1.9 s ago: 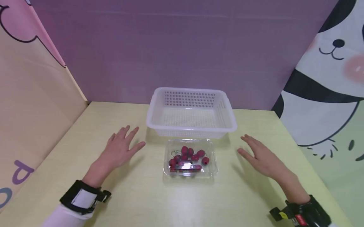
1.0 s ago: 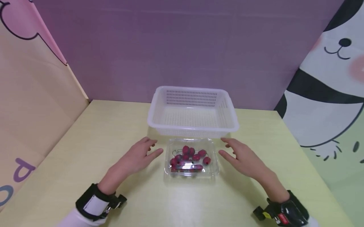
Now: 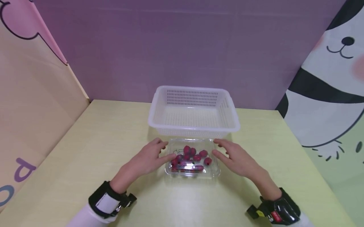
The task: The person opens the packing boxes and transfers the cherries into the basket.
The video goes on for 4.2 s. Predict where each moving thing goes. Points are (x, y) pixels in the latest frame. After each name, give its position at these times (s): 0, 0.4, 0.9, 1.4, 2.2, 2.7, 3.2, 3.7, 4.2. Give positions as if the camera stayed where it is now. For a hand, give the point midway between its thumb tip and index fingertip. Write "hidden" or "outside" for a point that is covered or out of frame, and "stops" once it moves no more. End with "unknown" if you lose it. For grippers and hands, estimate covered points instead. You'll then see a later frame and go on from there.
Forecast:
clear plastic clamshell cherry box: (192, 158) (192, 159) (193, 162) (193, 163) (195, 167) (195, 168) (195, 169) (192, 171) (191, 171)
left hand: (172, 148) (174, 148) (175, 146) (176, 144) (183, 146) (185, 146) (186, 147) (188, 148) (189, 148)
right hand: (213, 146) (214, 146) (215, 147) (212, 152) (215, 156) (214, 158) (212, 159) (208, 155) (206, 157)

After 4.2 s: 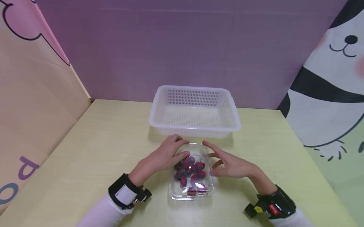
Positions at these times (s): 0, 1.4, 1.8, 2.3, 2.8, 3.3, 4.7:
left hand: (190, 148) (200, 175) unknown
right hand: (207, 156) (208, 154) (207, 154) (208, 153) (209, 152) (209, 151) (210, 149)

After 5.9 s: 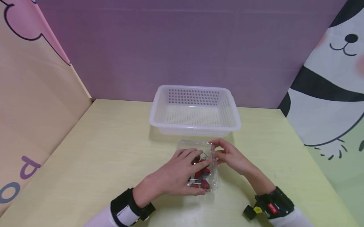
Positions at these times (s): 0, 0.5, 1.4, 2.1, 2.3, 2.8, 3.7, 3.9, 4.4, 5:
left hand: (209, 177) (209, 177) (209, 177) (210, 179) (210, 179) (212, 180) (213, 176) (212, 168) (211, 165) (213, 164)

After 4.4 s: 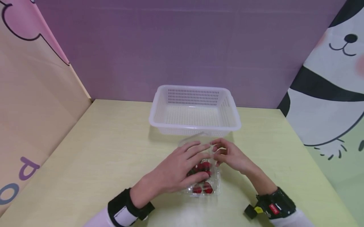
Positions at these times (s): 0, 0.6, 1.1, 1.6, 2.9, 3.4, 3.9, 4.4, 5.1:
pair of red cherries: (202, 189) (203, 189) (203, 189) (202, 188) (210, 189) (215, 189) (215, 187) (216, 186) (212, 184)
left hand: (211, 165) (213, 165) (206, 162) (200, 162) (188, 146) (180, 148) (169, 146) (160, 147) (152, 153)
right hand: (213, 150) (211, 150) (211, 150) (211, 150) (218, 150) (221, 149) stops

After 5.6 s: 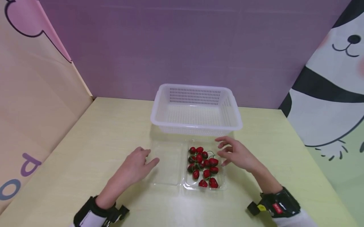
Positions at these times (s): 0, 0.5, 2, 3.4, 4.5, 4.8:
pair of red cherries: (209, 183) (206, 183) (206, 183) (206, 182) (209, 173) (211, 170)
left hand: (155, 156) (155, 158) (155, 160) (190, 157) (197, 161) (198, 163)
right hand: (218, 147) (215, 146) (205, 179) (203, 178) (208, 168) (210, 164)

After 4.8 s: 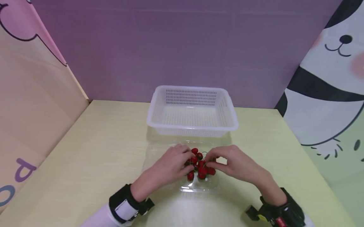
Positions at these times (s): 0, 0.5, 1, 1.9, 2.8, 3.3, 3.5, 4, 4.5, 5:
pair of red cherries: (207, 171) (210, 162) (211, 151) (213, 128) (219, 122) (219, 123) (219, 124) (219, 125) (208, 124) (208, 124)
left hand: (195, 164) (194, 166) (194, 166) (194, 167) (195, 168) (192, 169) stops
right hand: (207, 165) (211, 157) (214, 148) (221, 128) (227, 118) (225, 119) (225, 120) stops

